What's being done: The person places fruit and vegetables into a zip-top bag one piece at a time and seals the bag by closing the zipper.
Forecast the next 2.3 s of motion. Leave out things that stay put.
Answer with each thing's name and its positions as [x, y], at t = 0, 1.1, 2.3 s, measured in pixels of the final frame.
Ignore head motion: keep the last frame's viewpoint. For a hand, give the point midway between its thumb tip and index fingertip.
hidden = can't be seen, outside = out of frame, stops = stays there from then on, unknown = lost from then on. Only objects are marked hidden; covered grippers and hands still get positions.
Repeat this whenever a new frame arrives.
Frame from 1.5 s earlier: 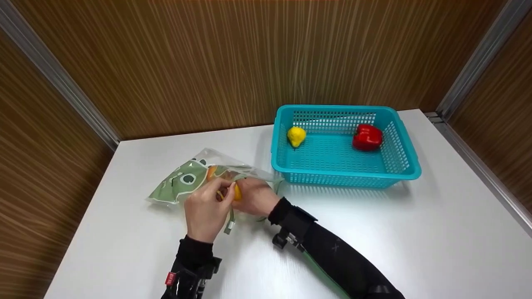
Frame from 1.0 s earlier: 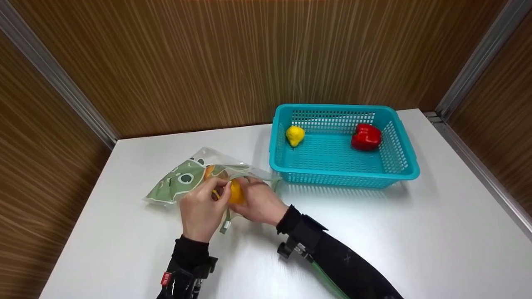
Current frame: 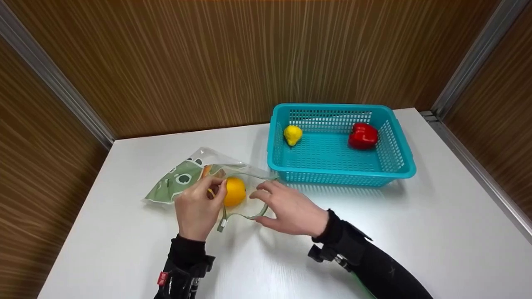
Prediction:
right hand: [257, 206] [317, 157] unknown

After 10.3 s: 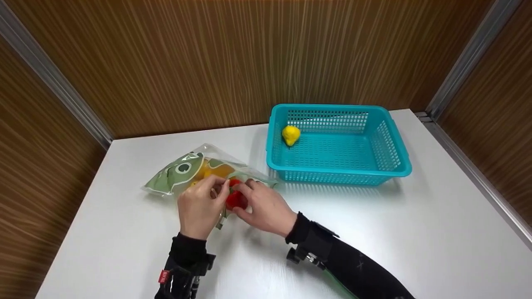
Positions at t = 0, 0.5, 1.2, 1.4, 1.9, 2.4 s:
right hand: [239, 197] [258, 190] [284, 173] [297, 160] [315, 131] unknown

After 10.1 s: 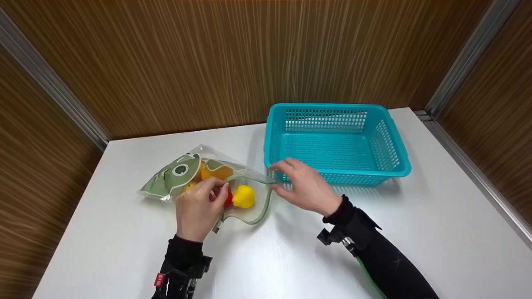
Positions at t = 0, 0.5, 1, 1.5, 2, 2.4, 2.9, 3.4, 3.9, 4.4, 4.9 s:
clear zip-top bag with green print: [202, 177] [202, 177] [204, 178] [206, 180] [225, 186] [234, 184] [237, 184] [249, 182] [252, 185] [251, 196] [250, 200]
orange: [219, 175] [219, 175] [219, 175] [222, 177] [236, 178] [246, 179] [253, 187] [267, 194] [267, 197] [266, 205] hidden
red bell pepper: [226, 198] [226, 198] [226, 198] [226, 199] [235, 199] [232, 196] [219, 205] [231, 208] [233, 209] [235, 213] [237, 216]
yellow pear: [244, 197] [244, 197] [244, 197] [241, 205] [243, 208] [250, 202] [237, 192] [251, 198] [253, 202] [256, 210] [257, 214]
left hand: [231, 184] [229, 184] [226, 180] [227, 181] [240, 191] [238, 209] [197, 177] [197, 170] [207, 172] [226, 179] [232, 182]
right hand: [275, 178] [280, 173] [271, 189] [268, 193] [284, 172] [294, 165] [308, 159] [324, 149] [306, 155] [273, 174] [249, 178]

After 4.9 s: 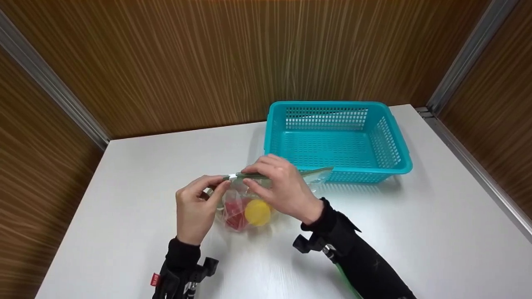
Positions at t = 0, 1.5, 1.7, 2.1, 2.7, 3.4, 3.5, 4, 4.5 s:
clear zip-top bag with green print: [250, 199] [246, 198] [243, 195] [240, 193] [236, 188] [234, 185] [234, 185] [234, 183] hidden
red bell pepper: [236, 214] [232, 212] [229, 209] [224, 206] [222, 204] [222, 203] [221, 203] [221, 202] hidden
yellow pear: [258, 213] [255, 212] [250, 212] [244, 210] [240, 205] [240, 203] [239, 203] [239, 201] hidden
left hand: [233, 180] [221, 175] [213, 173] [201, 170] [186, 168] [181, 167] stops
right hand: [249, 176] [253, 177] [256, 175] [262, 171] [273, 162] [291, 154] [294, 153] [302, 149] unknown

